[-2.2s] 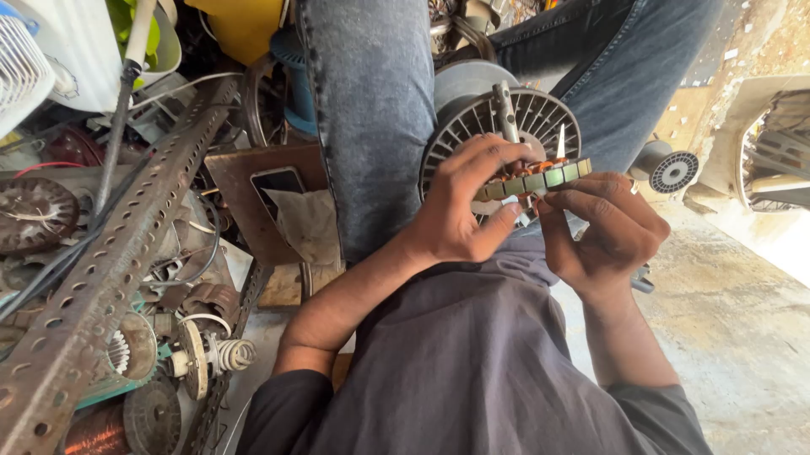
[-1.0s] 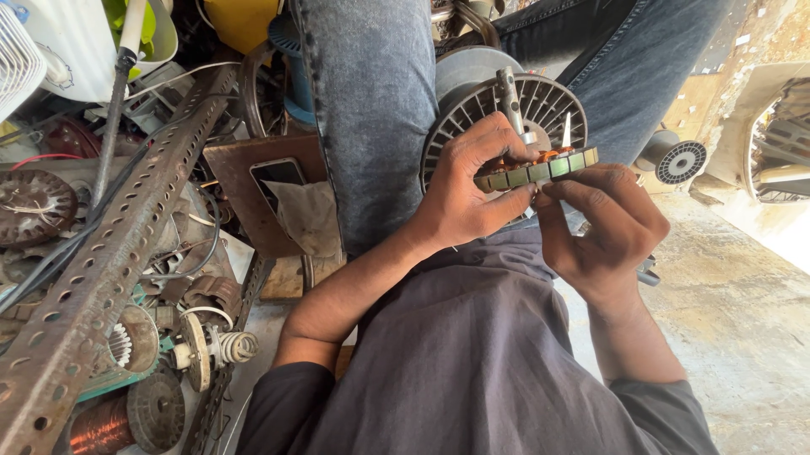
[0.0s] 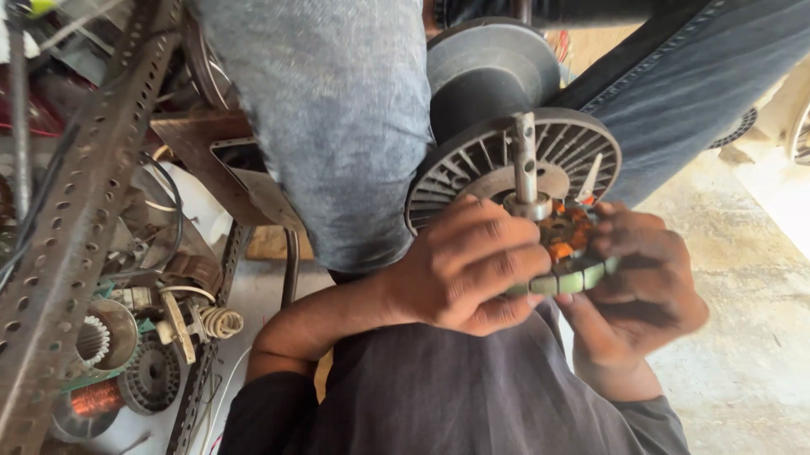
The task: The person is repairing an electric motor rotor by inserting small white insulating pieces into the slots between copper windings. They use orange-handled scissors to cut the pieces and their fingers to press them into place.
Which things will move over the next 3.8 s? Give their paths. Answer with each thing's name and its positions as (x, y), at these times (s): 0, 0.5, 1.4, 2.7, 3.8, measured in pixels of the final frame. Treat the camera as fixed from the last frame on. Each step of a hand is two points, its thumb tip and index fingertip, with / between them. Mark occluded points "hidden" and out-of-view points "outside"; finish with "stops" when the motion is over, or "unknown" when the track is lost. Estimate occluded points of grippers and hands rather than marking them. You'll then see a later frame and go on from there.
motor rotor with copper windings: (554, 246) (543, 248) (539, 261) (555, 327) (555, 327)
orange-handled scissors: (586, 195) (586, 195) (586, 195) (599, 236) (532, 304)
small white insulating piece: hidden hidden hidden (534, 283) (524, 366)
left hand: (541, 300)/(542, 258) (532, 284)/(544, 275) (534, 292)/(545, 287) (533, 304)/(548, 293) (517, 370)/(526, 356)
right hand: (563, 285)/(596, 292) (546, 286)/(626, 284) (544, 295)/(575, 262) (586, 288)/(651, 254) (534, 367)/(541, 328)

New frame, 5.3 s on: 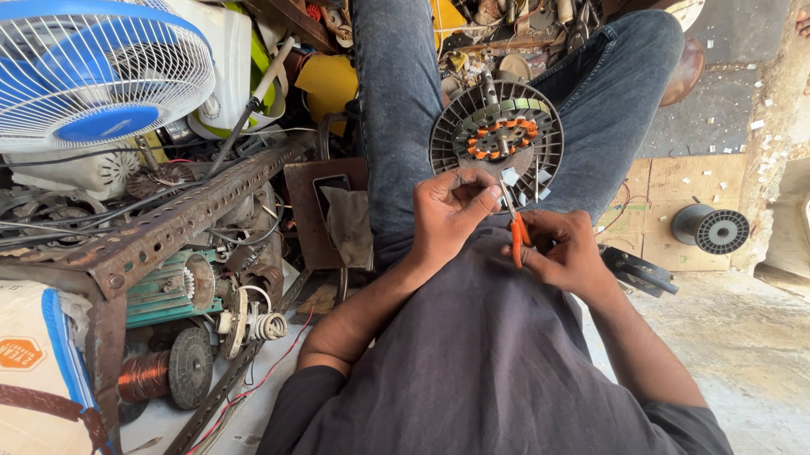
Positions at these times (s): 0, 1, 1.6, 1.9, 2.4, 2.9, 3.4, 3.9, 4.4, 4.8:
orange-handled scissors: (515, 221) (515, 223) (513, 223) (514, 224) (581, 160) (550, 164) stops
small white insulating piece: (499, 191) (502, 190) (501, 189) (498, 188) (483, 175) (500, 191) (520, 203) (520, 209) (513, 203) (512, 209)
left hand: (495, 190)/(497, 186) (497, 193)/(488, 178) (494, 192)/(482, 183) (493, 193)/(486, 177) (480, 178)/(480, 173) (496, 193)/(494, 188) (513, 202)/(504, 190) (517, 210)/(505, 199) (505, 202)/(504, 190) (513, 216)/(506, 205)
right hand: (506, 249)/(510, 228) (503, 253)/(506, 221) (503, 255)/(504, 221) (505, 249)/(509, 225) (562, 176)/(590, 151) (539, 187)/(542, 180) (536, 206)/(529, 196) (530, 211)/(528, 206) (512, 210)/(521, 205) (517, 213)/(520, 205)

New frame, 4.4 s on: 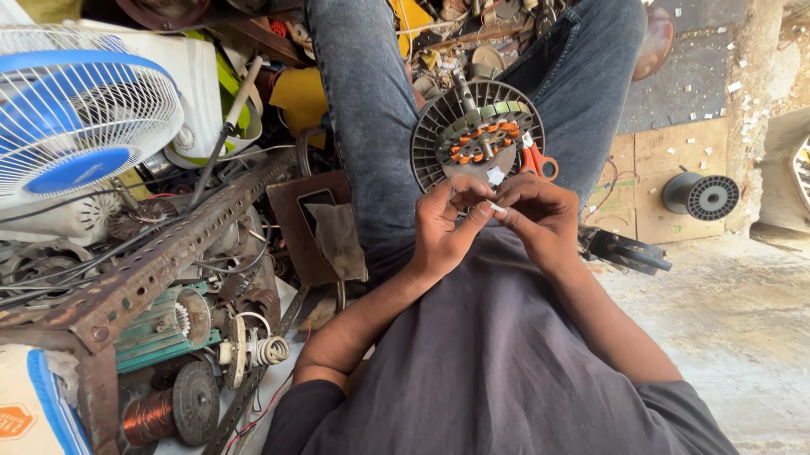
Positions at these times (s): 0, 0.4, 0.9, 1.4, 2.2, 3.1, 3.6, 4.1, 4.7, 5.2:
motor rotor with copper windings: (482, 133) (482, 133) (482, 133) (482, 133) (472, 121) (472, 120) (469, 119) (467, 120) stops
small white insulating piece: (495, 206) (494, 213) (499, 211) (497, 214) hidden (490, 139) (477, 139) hidden hidden hidden
left hand: (487, 207)/(485, 194) (495, 221)/(487, 210) (497, 210)/(495, 210) (498, 221)/(495, 213) (471, 134)/(454, 110) (469, 134)/(468, 117) (471, 136)/(464, 119) (471, 136)/(465, 117) (469, 136)/(464, 118) (464, 140)/(461, 116)
right hand: (495, 213)/(503, 207) (500, 216)/(502, 208) (506, 216)/(506, 207) (504, 213)/(504, 208) (493, 149)/(497, 146) (493, 135)/(496, 132) (483, 136)/(484, 128) (481, 133)/(478, 126) (489, 135)/(468, 121) (476, 132)/(468, 124)

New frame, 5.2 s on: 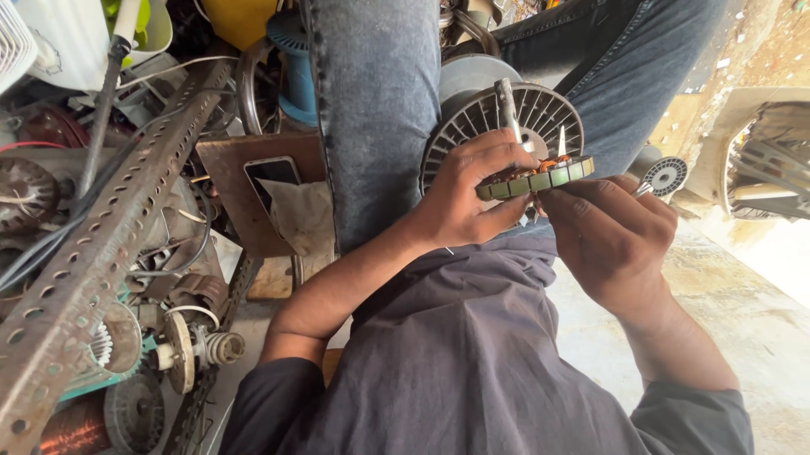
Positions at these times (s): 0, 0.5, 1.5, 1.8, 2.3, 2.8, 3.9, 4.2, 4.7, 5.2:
motor rotor with copper windings: (534, 177) (532, 182) (533, 183) (532, 182) (534, 181) (548, 181) (551, 199) stops
orange-handled scissors: (562, 152) (562, 152) (562, 152) (562, 152) (562, 152) (562, 152) (604, 184) (610, 197) (540, 262) (538, 289)
small white insulating piece: hidden hidden hidden hidden hidden hidden (531, 221) (536, 224) (539, 262) (559, 279)
left hand: (527, 197)/(533, 167) (530, 201)/(532, 173) (523, 190)/(529, 190) (525, 182)/(523, 188) (538, 207)/(526, 184) (559, 209)/(538, 168) (523, 229)/(525, 209) (526, 236)/(522, 226) (531, 262)/(536, 254) (548, 288)/(551, 280)
right hand: (548, 195)/(544, 189) (546, 196)/(545, 191) (552, 222)/(583, 213) (548, 216)/(580, 215) (553, 213)/(583, 211) (581, 196)/(607, 174) (601, 226)/(619, 193) (601, 236)/(620, 204) (530, 299)/(547, 266) (523, 329)/(532, 288)

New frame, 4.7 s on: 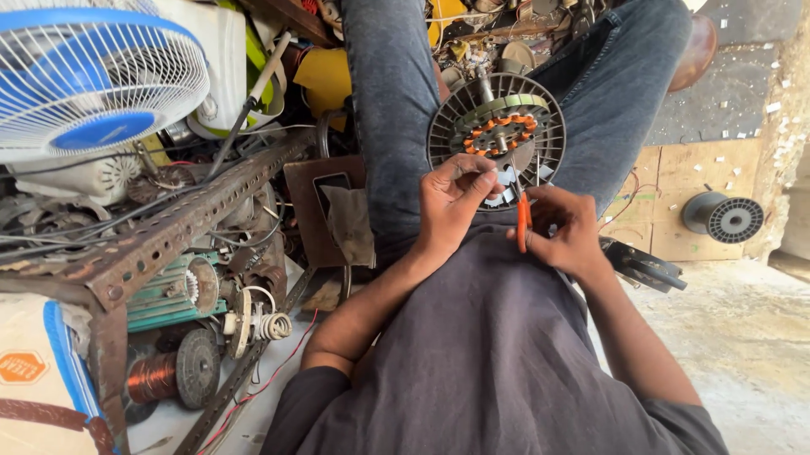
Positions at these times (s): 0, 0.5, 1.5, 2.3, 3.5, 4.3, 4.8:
orange-handled scissors: (521, 210) (514, 216) (529, 216) (524, 216) (545, 159) stops
small white insulating piece: (497, 178) (505, 175) (501, 178) (507, 178) (519, 202) (526, 209) (525, 217)
left hand: (490, 176)/(493, 169) (497, 182)/(498, 176) (498, 187)/(500, 172) (496, 186)/(500, 179) (511, 209)/(510, 203) (522, 213)/(515, 196) (522, 225)/(513, 198)
right hand: (510, 231)/(521, 203) (497, 243)/(500, 206) (516, 245)/(519, 212) (511, 242)/(517, 218) (538, 209)/(534, 202) (540, 213)/(534, 206) (532, 220)/(530, 214)

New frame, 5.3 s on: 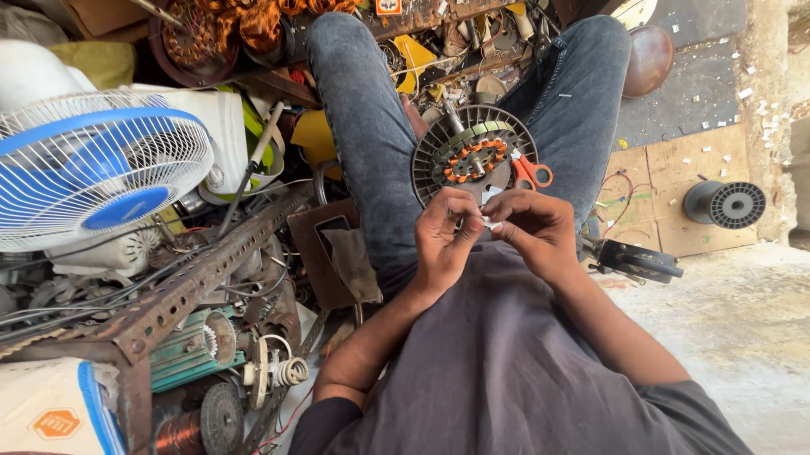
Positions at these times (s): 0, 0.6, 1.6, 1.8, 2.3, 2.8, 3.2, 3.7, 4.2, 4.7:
motor rotor with copper windings: (472, 153) (472, 153) (472, 153) (472, 153) (447, 141) (451, 146) stops
small white insulating piece: (490, 224) (485, 221) (482, 198) (480, 189) (466, 152) stops
left hand: (479, 220)/(476, 217) (481, 217)/(484, 225) (476, 198)/(474, 194) (441, 172)/(413, 152) (440, 160)/(426, 133) (445, 152)/(441, 137) (448, 156)/(446, 139) (448, 155)/(441, 147) stops
right hand: (492, 227)/(494, 218) (491, 227)/(491, 219) (486, 209)/(489, 196) (487, 190)/(489, 182) (469, 146)/(473, 148) stops

